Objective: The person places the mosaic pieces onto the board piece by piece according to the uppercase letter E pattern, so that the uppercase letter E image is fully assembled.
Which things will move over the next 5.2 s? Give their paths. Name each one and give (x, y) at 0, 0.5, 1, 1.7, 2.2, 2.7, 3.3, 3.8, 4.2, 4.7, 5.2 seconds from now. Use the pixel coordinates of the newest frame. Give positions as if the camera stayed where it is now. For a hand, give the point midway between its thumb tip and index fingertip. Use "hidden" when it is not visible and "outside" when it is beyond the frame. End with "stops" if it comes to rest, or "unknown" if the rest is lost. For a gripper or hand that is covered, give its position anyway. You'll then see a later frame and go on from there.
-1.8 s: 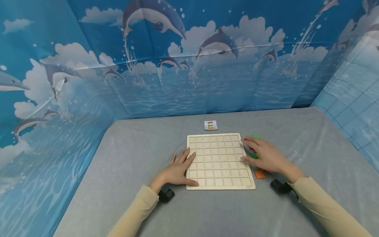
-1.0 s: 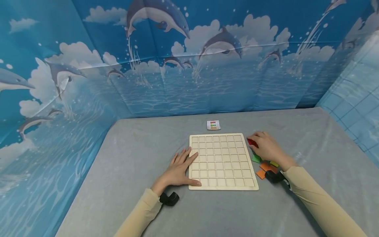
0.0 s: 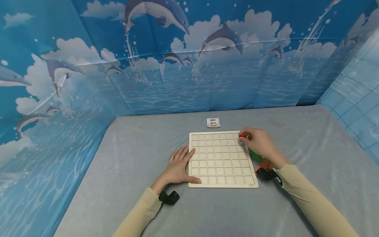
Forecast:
red square tile: (243, 136) (217, 142) (209, 142) stops
right hand: (245, 138) (222, 141) (215, 140) (215, 141) (218, 141) (224, 146) (251, 146) (263, 149) stops

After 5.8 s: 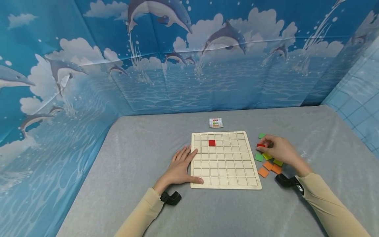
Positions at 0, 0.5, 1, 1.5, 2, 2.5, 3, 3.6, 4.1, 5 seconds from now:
red square tile: (261, 145) (249, 143) (229, 140) (221, 142) stops
right hand: (265, 148) (254, 146) (237, 141) (228, 141) (226, 141) (227, 140) (228, 141) (228, 142) (233, 146) (272, 152)

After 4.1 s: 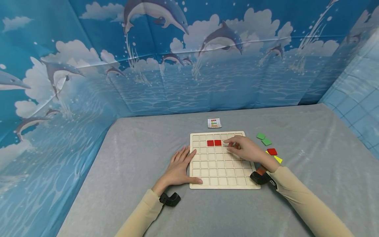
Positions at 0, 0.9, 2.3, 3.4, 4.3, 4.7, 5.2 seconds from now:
red square tile: (272, 151) (272, 151) (271, 149) (263, 144) (226, 142) stops
right hand: (232, 146) (270, 151) (277, 151) (267, 147) (233, 141) stops

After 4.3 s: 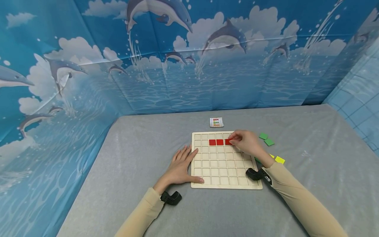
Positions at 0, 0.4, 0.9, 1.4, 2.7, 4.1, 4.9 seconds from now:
yellow square tile: (272, 156) (272, 156) (272, 156) (272, 156) (268, 156) (269, 151) (231, 151)
right hand: (235, 141) (235, 140) (237, 140) (237, 141) (271, 157) (272, 152) (238, 150)

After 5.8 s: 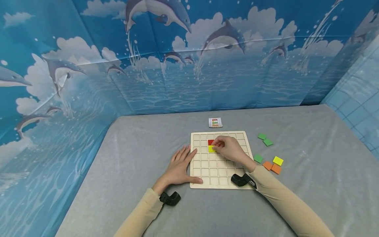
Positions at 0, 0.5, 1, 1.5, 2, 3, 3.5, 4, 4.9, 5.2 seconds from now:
green square tile: (258, 159) (258, 159) (258, 159) (258, 159) (258, 158) (258, 157) (259, 154) (258, 151) (234, 155) (222, 155)
right hand: (219, 148) (218, 148) (219, 149) (221, 153) (238, 154) (261, 158) (263, 155) (261, 152) (240, 157) (229, 157)

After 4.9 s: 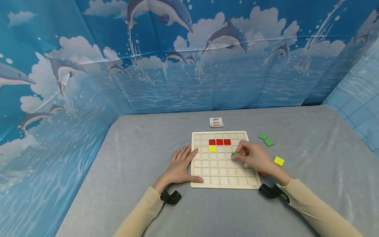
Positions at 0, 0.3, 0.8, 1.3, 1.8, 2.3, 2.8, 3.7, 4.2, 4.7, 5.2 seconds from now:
green square tile: (235, 155) (223, 155) (213, 156) stops
right hand: (241, 157) (230, 157) (221, 156) (220, 154) (221, 154) (222, 156) (236, 151) (266, 137) (268, 138) (267, 142) (266, 143)

